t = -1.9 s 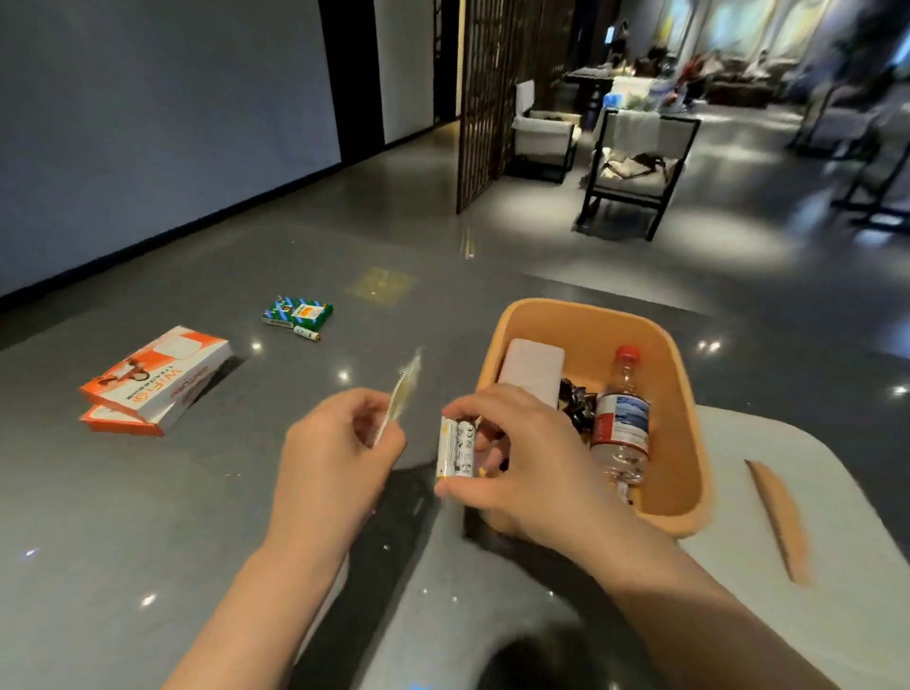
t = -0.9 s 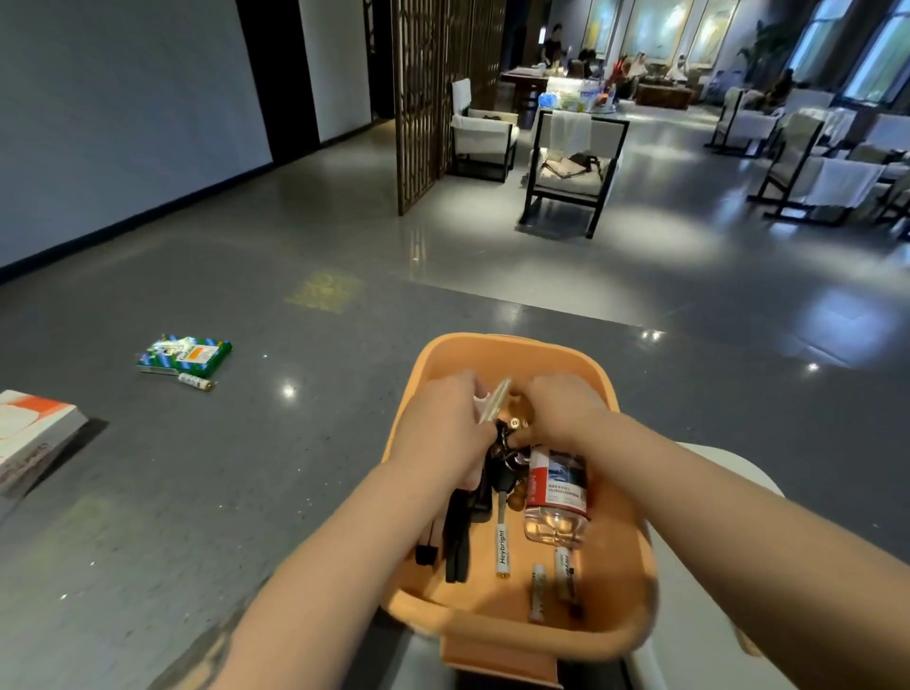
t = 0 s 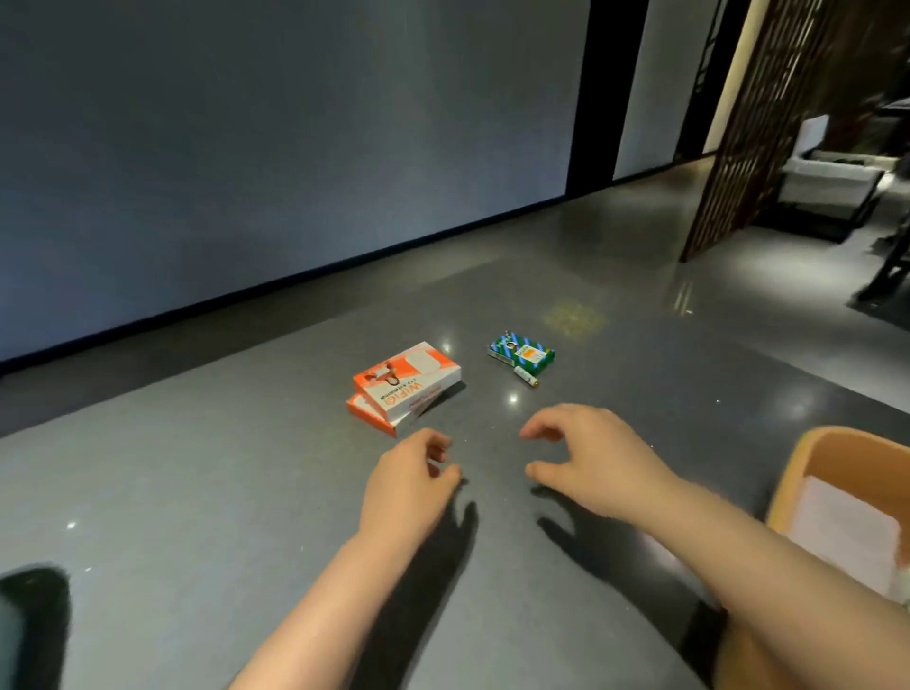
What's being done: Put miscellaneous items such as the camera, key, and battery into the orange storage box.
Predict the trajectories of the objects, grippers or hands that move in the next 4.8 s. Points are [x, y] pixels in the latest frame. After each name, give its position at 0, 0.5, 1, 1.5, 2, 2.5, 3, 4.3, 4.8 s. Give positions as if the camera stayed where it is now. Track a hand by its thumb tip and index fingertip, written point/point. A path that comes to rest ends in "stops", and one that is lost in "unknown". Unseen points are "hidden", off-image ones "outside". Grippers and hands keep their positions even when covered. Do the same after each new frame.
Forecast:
orange and white WiFi box: [408, 380] [416, 378] [424, 396] [456, 430] [795, 503] [893, 543] outside outside outside
flat white box with orange edge: [377, 414] [377, 414] [377, 414] [377, 414] [377, 414] [377, 414] [377, 414] [377, 414] [428, 429]
single white battery: [526, 376] [526, 376] [518, 373] [529, 411] outside outside outside outside hidden
left hand: [455, 465]/[452, 443] [420, 419]/[391, 354] [434, 436]/[396, 368] [469, 474]/[419, 397] [850, 615]/[752, 436] outside/[842, 467] outside/[878, 457] outside/[900, 522] [448, 461]/[424, 418]
right hand: [527, 464]/[515, 431] [484, 417]/[478, 407] [511, 382]/[529, 370] [540, 416]/[541, 395] outside outside outside outside [526, 462]/[527, 433]

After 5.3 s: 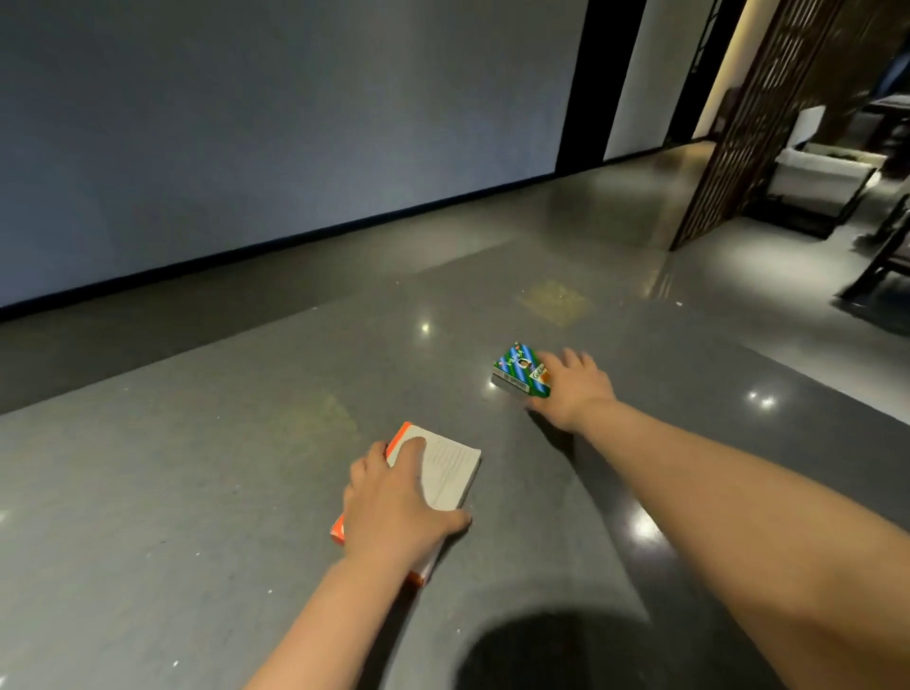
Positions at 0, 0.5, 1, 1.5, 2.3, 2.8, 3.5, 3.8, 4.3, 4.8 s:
flat white box with orange edge: [415, 495] [533, 502] outside outside outside outside outside outside hidden hidden
green and blue striped box: [529, 371] [778, 433] outside outside outside outside outside hidden hidden hidden
left hand: [469, 512]/[423, 445] [658, 587]/[597, 445] unknown
right hand: [526, 399]/[543, 350] [799, 515]/[810, 396] unknown

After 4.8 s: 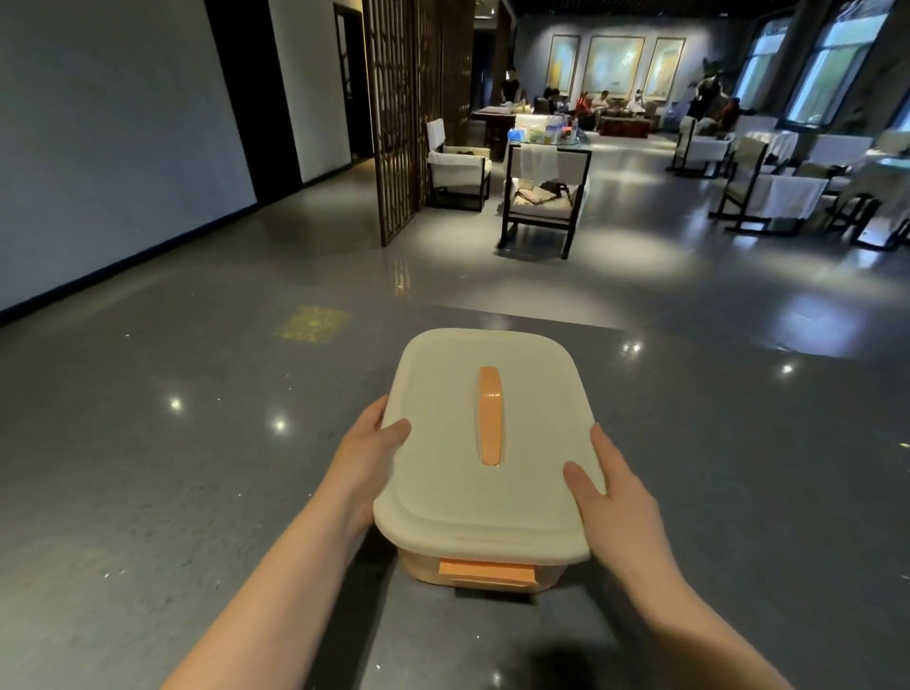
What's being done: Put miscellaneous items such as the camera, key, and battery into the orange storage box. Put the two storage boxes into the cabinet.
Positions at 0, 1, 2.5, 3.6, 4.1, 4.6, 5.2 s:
orange storage box: [486, 498] [521, 511] [574, 494] [574, 494] [581, 492] [588, 485] [762, 613]
cream lid with orange handle: [491, 434] [543, 450] [579, 442] [579, 442] [577, 439] [585, 438] [780, 570]
left hand: [410, 425]/[415, 396] [454, 434]/[454, 396] [642, 471]/[632, 420] [457, 424]/[432, 388] [460, 418]/[442, 384] [471, 404]/[457, 380] [646, 468]/[638, 423]
right hand: [570, 458]/[588, 413] [519, 555]/[507, 478] [653, 475]/[691, 441] [487, 441]/[462, 409] [570, 437]/[563, 390] [658, 444]/[676, 416] outside

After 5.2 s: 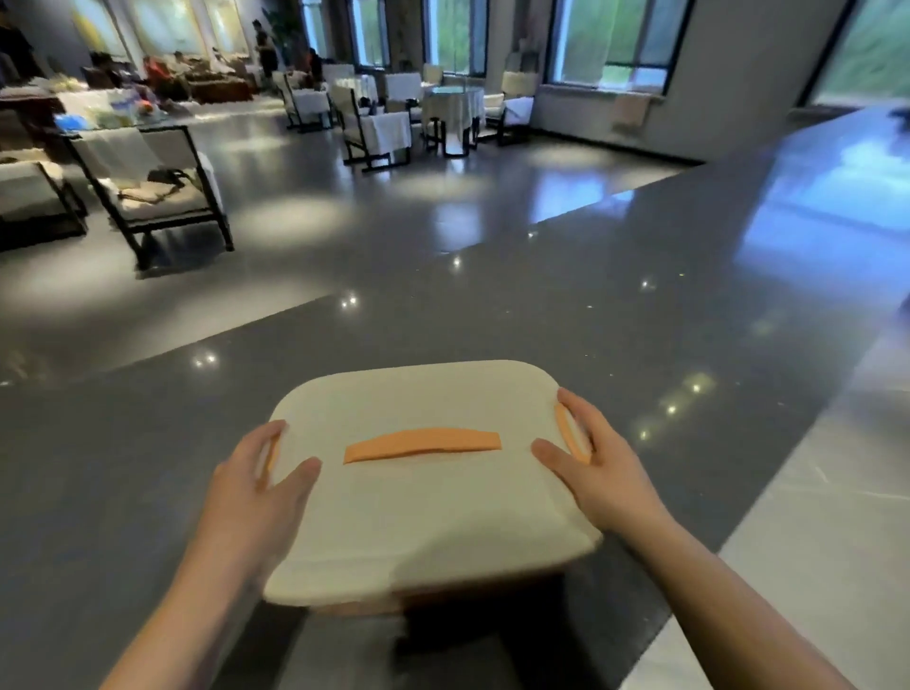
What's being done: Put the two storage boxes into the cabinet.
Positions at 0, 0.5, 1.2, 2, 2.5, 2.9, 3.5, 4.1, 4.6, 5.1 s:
orange storage box: [431, 512] outside outside outside outside outside outside outside outside outside
cream lid with orange handle: [427, 469] outside outside outside outside outside outside outside outside outside
left hand: [313, 456]/[288, 417] [846, 444]/[806, 383] outside outside outside outside outside outside outside outside
right hand: [534, 438]/[556, 386] outside outside outside outside outside outside outside outside outside

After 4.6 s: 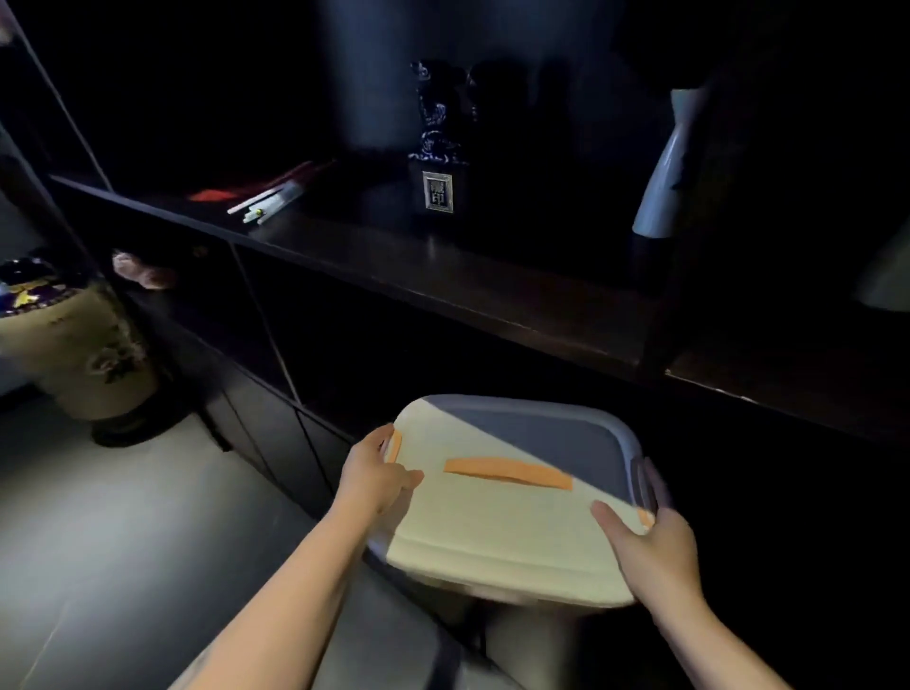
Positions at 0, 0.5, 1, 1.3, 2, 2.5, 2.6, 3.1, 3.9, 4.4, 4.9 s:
orange storage box: [512, 524] [487, 466] [484, 442] stops
cream lid with orange handle: [512, 491] [485, 428] [486, 411] [495, 405] stops
left hand: [421, 474]/[391, 427] [446, 454]/[460, 440] [463, 446]/[475, 426] outside/[814, 674] unknown
right hand: [593, 509]/[634, 469] [464, 492]/[496, 465] [480, 490]/[503, 452] outside unknown

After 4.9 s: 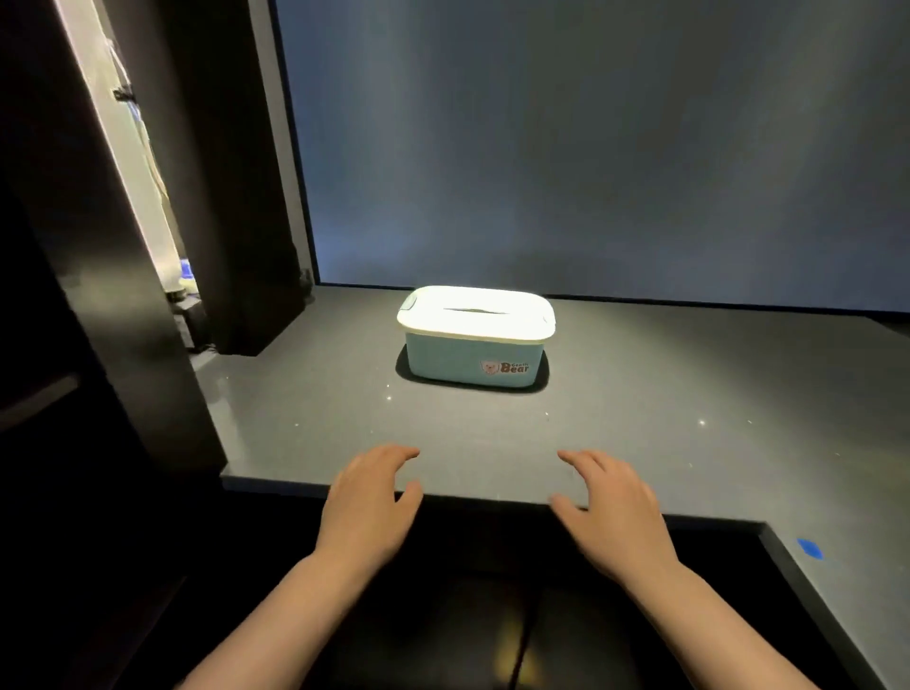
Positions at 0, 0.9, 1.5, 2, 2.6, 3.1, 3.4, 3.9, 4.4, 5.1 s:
blue storage box with cream lid: [475, 336] [482, 335] [460, 365] outside hidden hidden hidden hidden hidden hidden
left hand: [416, 473]/[418, 440] [431, 307]/[413, 293] [380, 353]/[355, 335] outside unknown
right hand: [552, 486]/[558, 439] [523, 312]/[528, 309] [496, 339]/[498, 328] [338, 608]/[299, 563] unknown

